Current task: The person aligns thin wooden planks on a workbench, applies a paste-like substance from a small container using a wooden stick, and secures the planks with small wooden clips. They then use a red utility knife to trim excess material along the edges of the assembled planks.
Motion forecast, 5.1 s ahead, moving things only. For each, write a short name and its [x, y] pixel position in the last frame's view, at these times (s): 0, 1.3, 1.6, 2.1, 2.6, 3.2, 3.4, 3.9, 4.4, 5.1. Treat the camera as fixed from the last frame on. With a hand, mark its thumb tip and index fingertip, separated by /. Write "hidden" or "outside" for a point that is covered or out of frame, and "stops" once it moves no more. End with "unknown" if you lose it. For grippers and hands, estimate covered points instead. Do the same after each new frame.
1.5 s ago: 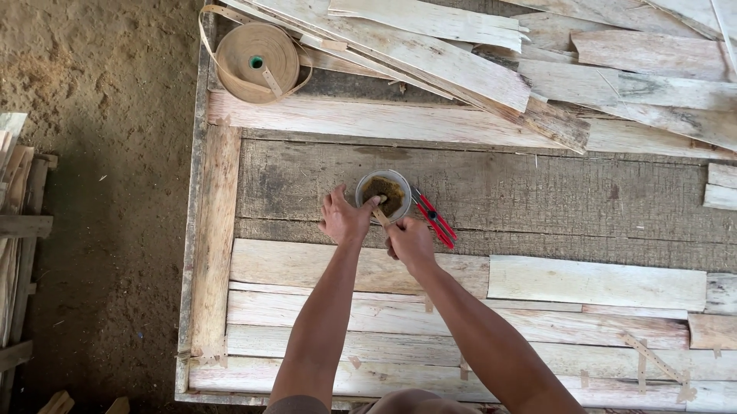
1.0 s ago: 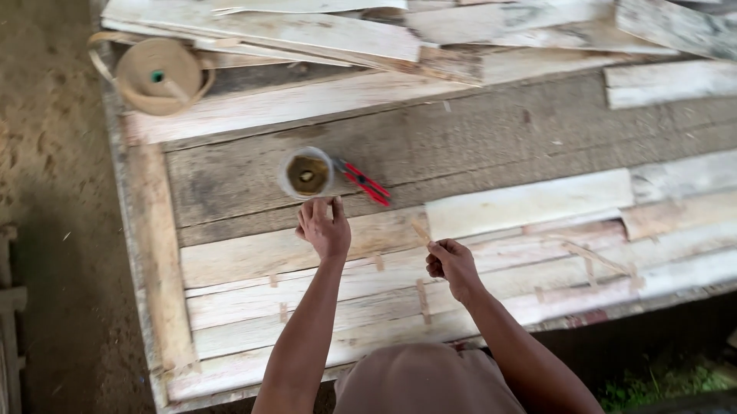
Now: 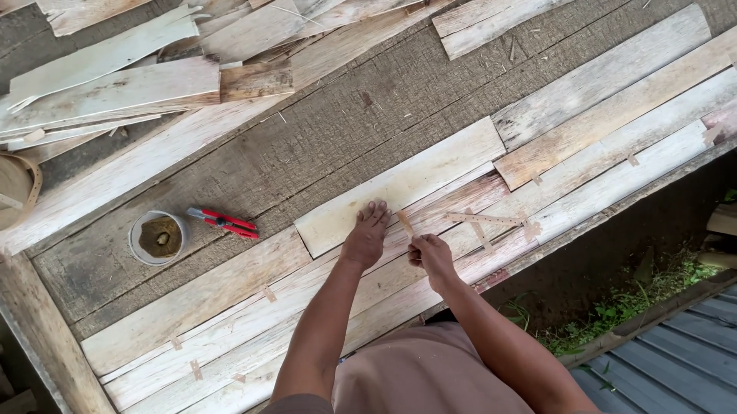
strip of brown paper tape: [407, 225] [404, 223] [406, 226] [407, 228] [408, 230] [415, 231] [422, 228] [417, 198] [412, 192] [411, 188]
left hand: [384, 232]/[389, 211] [385, 237]/[400, 212] [384, 243]/[407, 220] [393, 244]/[409, 220] [406, 247]/[409, 219] [411, 265]/[410, 221] stops
right hand: [414, 237]/[413, 243] [411, 232]/[412, 238] [411, 231]/[413, 238] [412, 232]/[412, 239] [412, 234]/[411, 240] [417, 235]/[418, 240] [423, 227]/[424, 233] [403, 221]/[420, 201] [407, 214]/[421, 191] [396, 213]/[419, 192]

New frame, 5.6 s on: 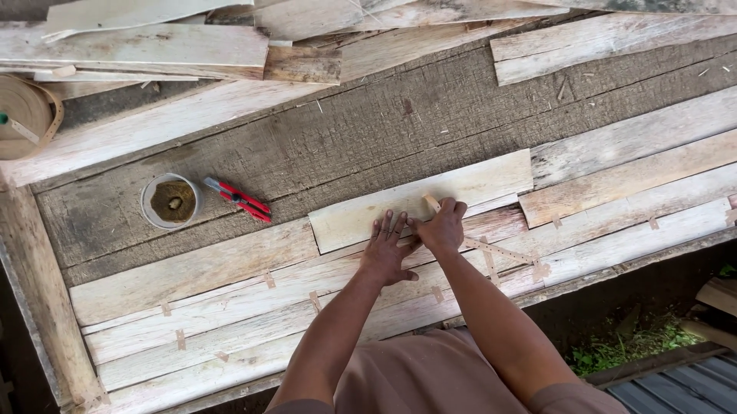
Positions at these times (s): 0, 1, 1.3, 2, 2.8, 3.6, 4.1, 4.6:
strip of brown paper tape: [432, 204] [552, 192] [549, 192] [546, 208] [511, 169] [516, 200] [510, 207] [388, 269]
long tan veneer plank: [634, 178] [679, 159] [670, 162] [665, 158] [634, 173] stops
left hand: [419, 278]/[421, 242] [445, 214]/[440, 181] [445, 215]/[439, 181] [445, 213]/[439, 183] [448, 214]/[445, 185] [454, 238]/[446, 207] [446, 240]/[437, 216] [386, 270]/[385, 270]
right hand: [407, 223]/[439, 209] [546, 207]/[557, 191] [538, 205]/[552, 188] [531, 219]/[551, 205] [505, 177]/[515, 164] [512, 207]/[517, 192] [500, 212]/[510, 197] [394, 269]/[394, 268]

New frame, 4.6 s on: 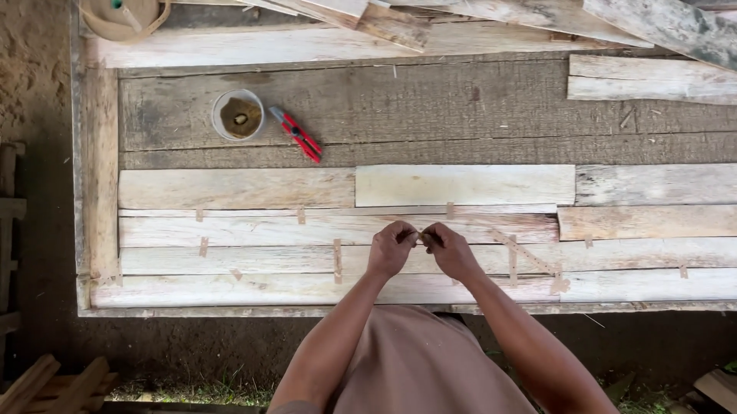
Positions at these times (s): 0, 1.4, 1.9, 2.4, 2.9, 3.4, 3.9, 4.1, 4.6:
strip of brown paper tape: [418, 236] [400, 194] [393, 196] [398, 189] [301, 144] [228, 125] [240, 124] stops
left hand: [416, 235]/[415, 234] [352, 194]/[365, 175] [356, 198]/[367, 176] [357, 198]/[367, 176] [257, 139]/[257, 131] [217, 132]/[190, 122] [239, 124]/[202, 116] [241, 126]/[206, 117] [241, 125]/[208, 119]
right hand: [424, 237]/[423, 238] [406, 194]/[414, 192] [399, 195]/[406, 199] [403, 190]/[409, 191] [312, 144]/[314, 142] [234, 122]/[235, 113] [245, 121]/[244, 111] stops

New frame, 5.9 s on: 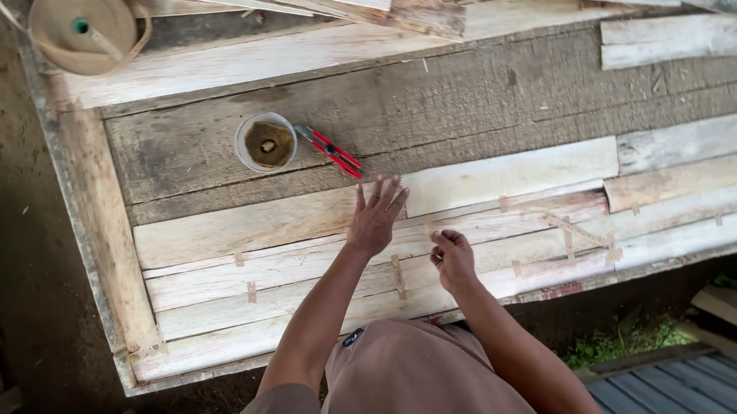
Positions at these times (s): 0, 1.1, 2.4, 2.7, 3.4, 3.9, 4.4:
strip of brown paper tape: [433, 229] [407, 224] [405, 228] [405, 230] [405, 226] [403, 217] [405, 219]
left hand: [389, 217]/[408, 191] [385, 206]/[407, 193] [409, 216]/[405, 194] [409, 216]/[405, 193] [408, 213]/[405, 194] [403, 211]/[406, 194] [403, 209]/[406, 193]
right hand: [433, 234]/[445, 234] [414, 229]/[424, 229] [413, 228]/[420, 229] [416, 234]/[424, 234] [405, 230]/[419, 231] [406, 218]/[420, 215] [408, 222]/[420, 216]

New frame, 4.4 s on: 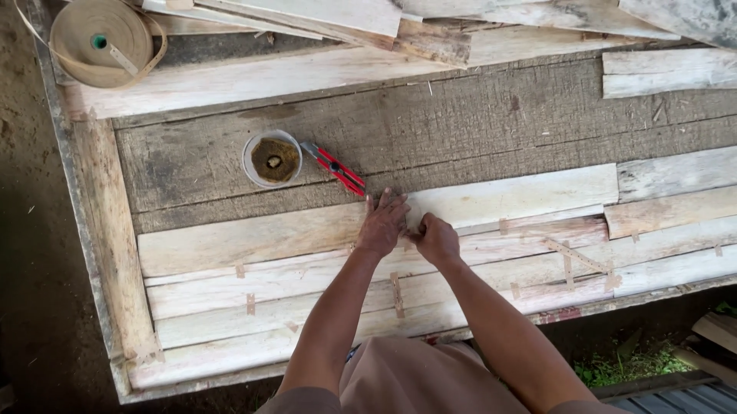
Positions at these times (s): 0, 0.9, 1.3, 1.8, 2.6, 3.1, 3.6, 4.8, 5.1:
red utility knife: [335, 169] [335, 169] [335, 169] [335, 169] [324, 161] [383, 170] [526, 257] [665, 237] [662, 215]
left hand: [405, 225]/[408, 210] [407, 234]/[409, 210] [409, 231]/[410, 208] [394, 230]/[409, 208] [338, 245]/[316, 215] [334, 243]/[320, 216] [480, 272]/[475, 237] [628, 244]/[627, 216] [636, 243]/[633, 216]
right hand: [409, 238]/[422, 233] [399, 250]/[420, 231] [402, 246]/[420, 230] [407, 235]/[421, 230] [335, 184]/[331, 151] [387, 190]/[388, 169] [525, 279]/[527, 259] [662, 253]/[661, 237] [668, 227]/[668, 208]

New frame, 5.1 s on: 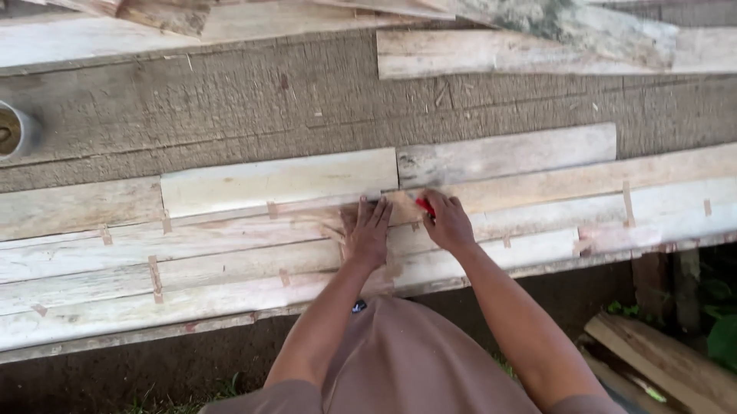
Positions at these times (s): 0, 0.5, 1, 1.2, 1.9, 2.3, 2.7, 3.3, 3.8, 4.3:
red utility knife: [423, 204] [420, 207] [422, 184] [418, 187] [441, 143] [440, 153] [396, 159] [394, 166] stops
long tan veneer plank: [570, 183] [556, 179] [581, 180] [583, 175] [599, 173] stops
left hand: [387, 231]/[390, 203] [387, 239]/[386, 207] [397, 228]/[386, 206] [401, 225]/[389, 207] [407, 213]/[386, 192] [406, 212]/[383, 198] [408, 213]/[373, 197] [407, 213]/[364, 196] [408, 214]/[372, 188] [411, 212]/[371, 189]
right hand: [427, 216]/[425, 196] [425, 215]/[423, 198] [424, 196]/[424, 180] [426, 196]/[422, 180] [446, 159]/[446, 140] [448, 162]/[449, 145] [405, 171]/[398, 155] [403, 177]/[396, 161] stops

